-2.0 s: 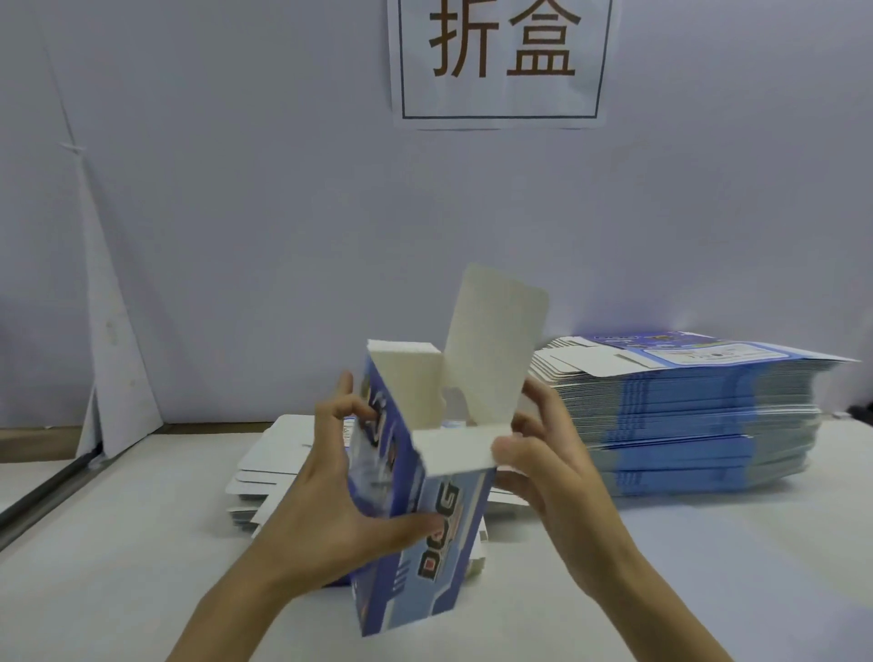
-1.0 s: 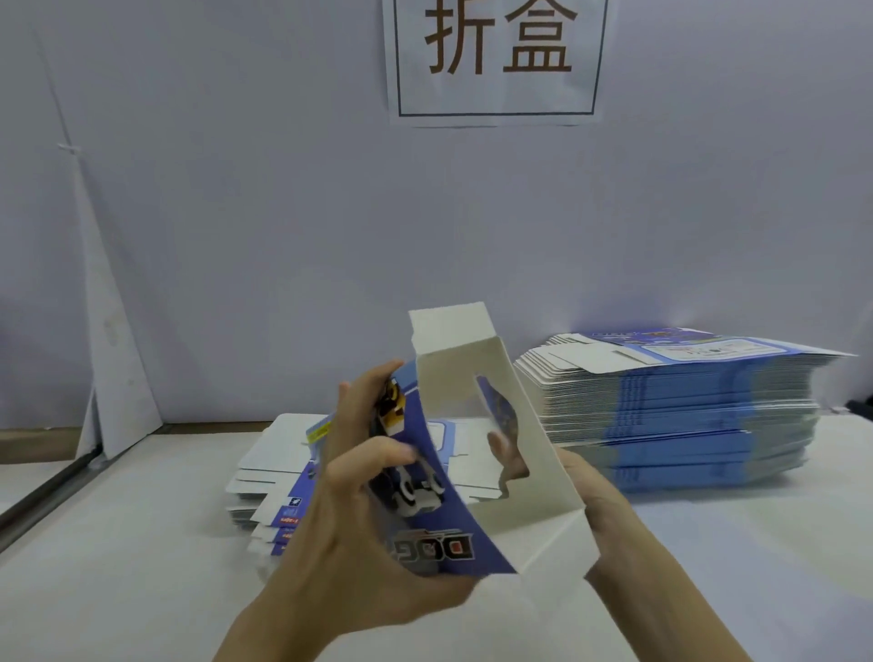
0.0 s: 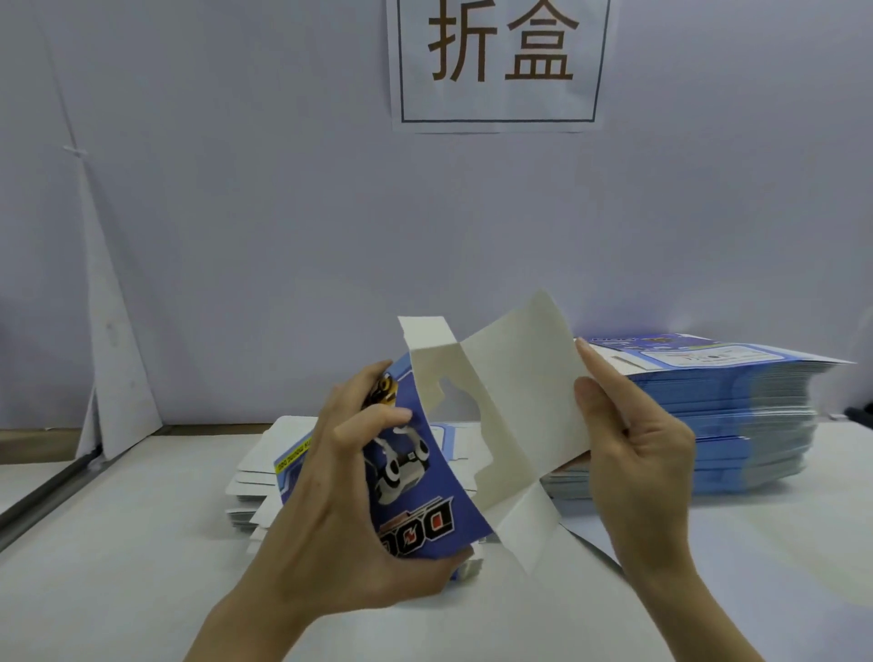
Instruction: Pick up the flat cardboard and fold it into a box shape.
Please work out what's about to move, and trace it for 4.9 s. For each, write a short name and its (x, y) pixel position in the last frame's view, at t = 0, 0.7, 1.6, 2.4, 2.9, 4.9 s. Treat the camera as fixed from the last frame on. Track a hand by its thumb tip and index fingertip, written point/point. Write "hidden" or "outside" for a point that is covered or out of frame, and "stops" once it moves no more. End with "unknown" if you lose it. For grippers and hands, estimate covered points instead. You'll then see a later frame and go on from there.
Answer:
blue robot dog toy box: (436, 444) (428, 458) (409, 466) (422, 423) (423, 424) outside
left hand: (478, 552)/(416, 403) (465, 516)/(440, 431) (445, 469)/(331, 374) (389, 440)/(413, 426) (392, 437)/(397, 414) outside
right hand: (586, 381)/(580, 339) (587, 375)/(554, 388) (433, 603)/(426, 428) (484, 472)/(472, 401) (485, 473)/(469, 409) (453, 497)/(436, 462)

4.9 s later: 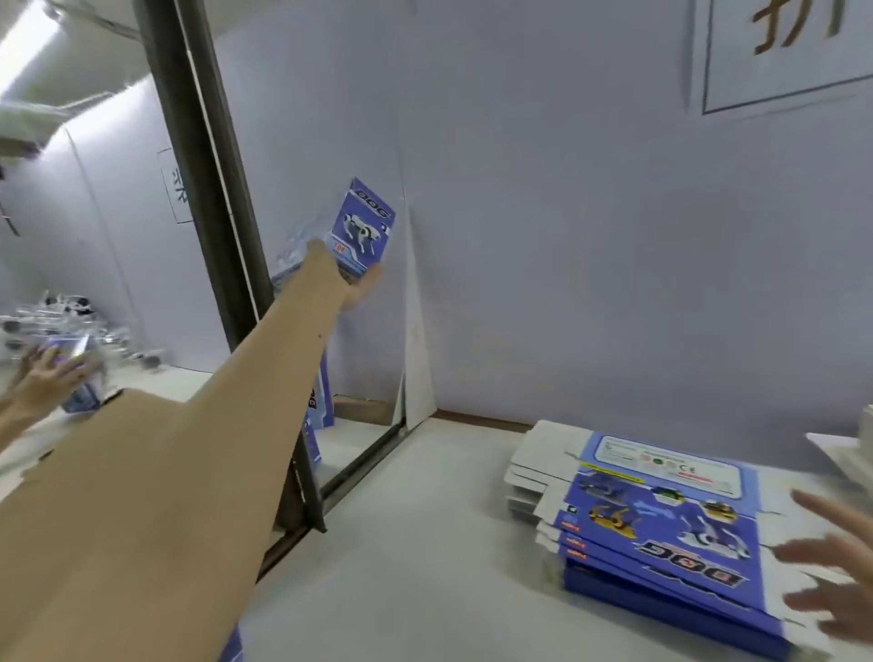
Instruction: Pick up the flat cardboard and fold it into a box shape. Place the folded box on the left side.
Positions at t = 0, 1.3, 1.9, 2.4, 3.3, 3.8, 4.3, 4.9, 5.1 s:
blue robot dog toy box: (662, 508) (725, 545) (821, 384) outside outside outside outside outside outside
left hand: (328, 240)/(346, 250) (594, 594)/(636, 571) (618, 313)/(621, 320) (679, 393)/(656, 350) (738, 436)/(727, 430) (717, 409)/(702, 392) (685, 403)/(661, 375) (675, 389)/(653, 372) (778, 428)/(670, 342)
right hand: (784, 561)/(753, 511) outside outside outside outside outside outside outside outside/(862, 404)

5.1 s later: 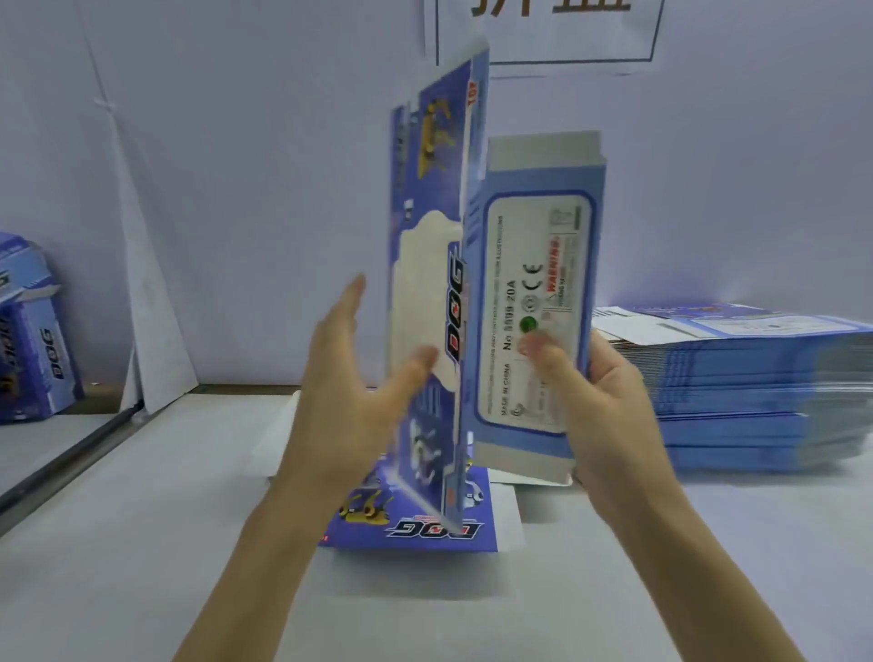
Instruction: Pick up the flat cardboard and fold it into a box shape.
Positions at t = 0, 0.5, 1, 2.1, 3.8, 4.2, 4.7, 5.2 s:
blue robot dog toy box: (484, 307) (420, 338) (465, 334) (461, 342) (468, 331) (381, 247) (439, 353) (476, 364)
left hand: (444, 343)/(379, 273) (407, 352)/(408, 369) (412, 335)/(401, 300) (435, 361)/(422, 331) (414, 339)/(386, 267) (387, 298)/(359, 293) (431, 378)/(426, 341) (438, 404)/(442, 343)
right hand: (518, 345)/(508, 317) (486, 363)/(513, 298) (504, 360)/(491, 326) (509, 361)/(533, 289) (583, 333)/(553, 343) (568, 326)/(657, 225) (494, 383)/(513, 320) (525, 374)/(517, 307)

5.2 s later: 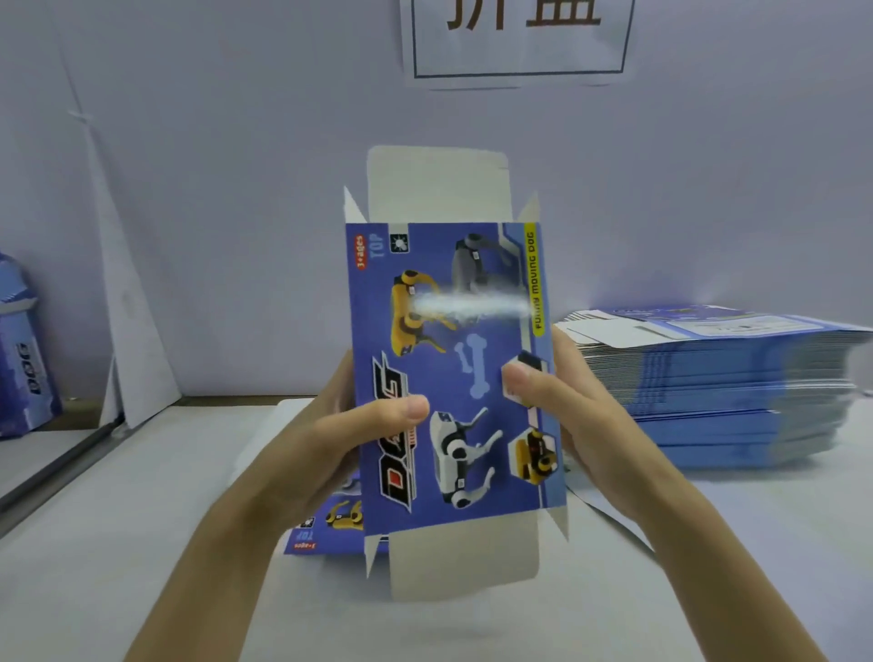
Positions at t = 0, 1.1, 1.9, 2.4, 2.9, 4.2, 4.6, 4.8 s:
blue robot dog toy box: (453, 371) (480, 446) (454, 452) (452, 455) (468, 463) (486, 480) (484, 479) (478, 481)
left hand: (414, 412)/(421, 350) (424, 387)/(430, 351) (397, 383)/(415, 340) (402, 384)/(415, 330) (419, 382)/(411, 306) (394, 378)/(379, 399) (386, 380)/(382, 392) unknown
right hand: (500, 380)/(494, 314) (528, 407)/(560, 255) (522, 402)/(526, 328) (523, 399)/(532, 335) (535, 398)/(534, 348) (551, 401)/(545, 362) (545, 402)/(532, 355) unknown

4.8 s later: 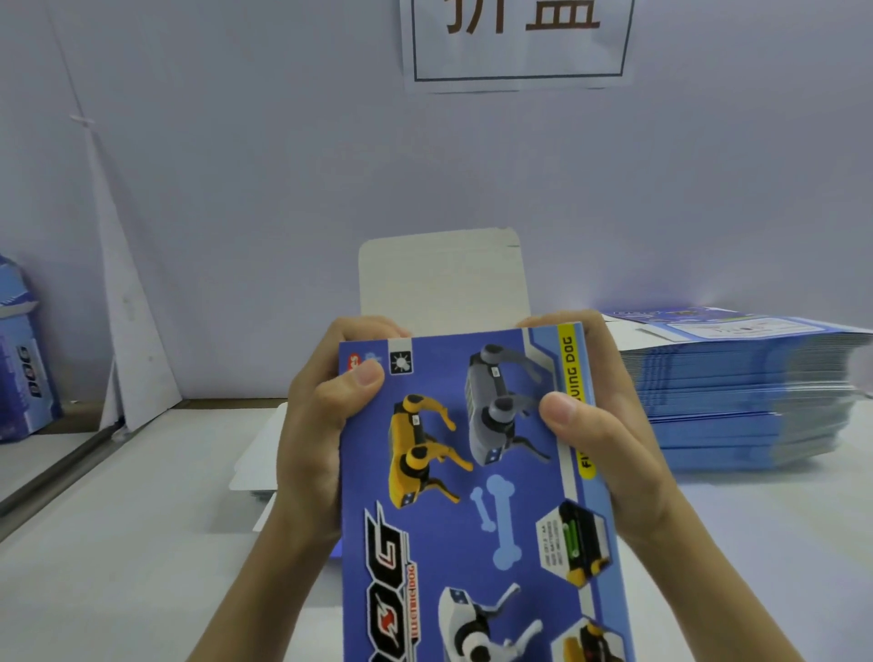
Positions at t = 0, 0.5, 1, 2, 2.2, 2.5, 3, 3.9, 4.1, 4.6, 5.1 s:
blue robot dog toy box: (480, 486) (467, 491) (463, 484) (470, 343) (457, 348) (442, 355) (447, 394) (425, 394) (424, 393) (404, 405) (404, 407)

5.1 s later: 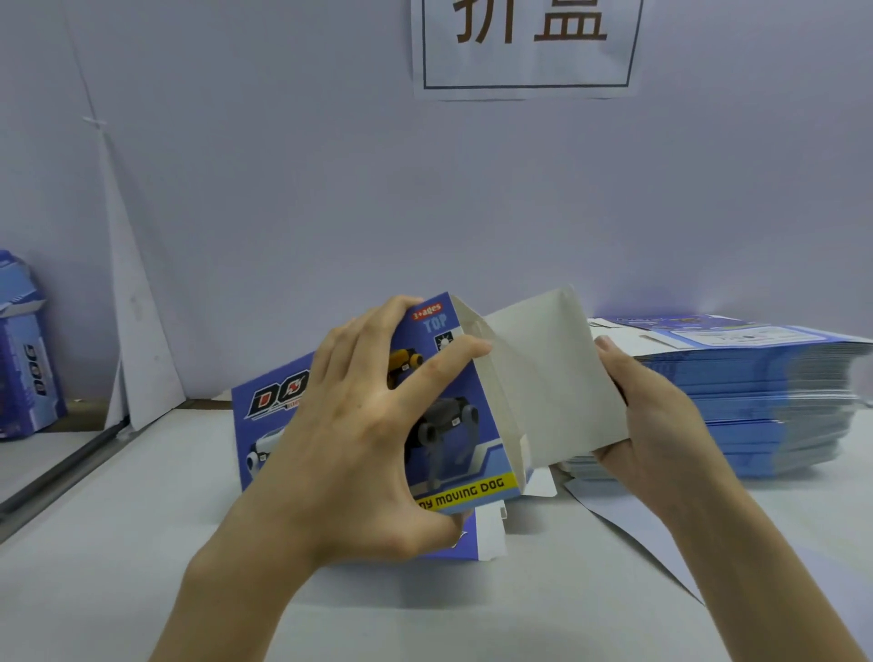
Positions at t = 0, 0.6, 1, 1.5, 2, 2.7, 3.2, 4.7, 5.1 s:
blue robot dog toy box: (416, 410) (421, 411) (391, 419) (395, 420) (461, 435) (496, 482) (492, 490) (478, 504) (488, 347)
left hand: (470, 513)/(475, 343) (476, 514)/(481, 346) (476, 484)/(465, 343) (490, 491)/(486, 328) (506, 418)/(448, 266) (409, 357)/(419, 303) (401, 352)/(413, 327) (431, 367)/(432, 351) (422, 371)/(344, 287)
right hand: (588, 335)/(573, 350) (574, 349)/(537, 347) (497, 363)/(467, 329) (489, 379)/(453, 319) (520, 414)/(524, 348) (577, 349)/(592, 289) (565, 347)/(569, 306) (542, 420)/(508, 338) (586, 342)/(563, 317)

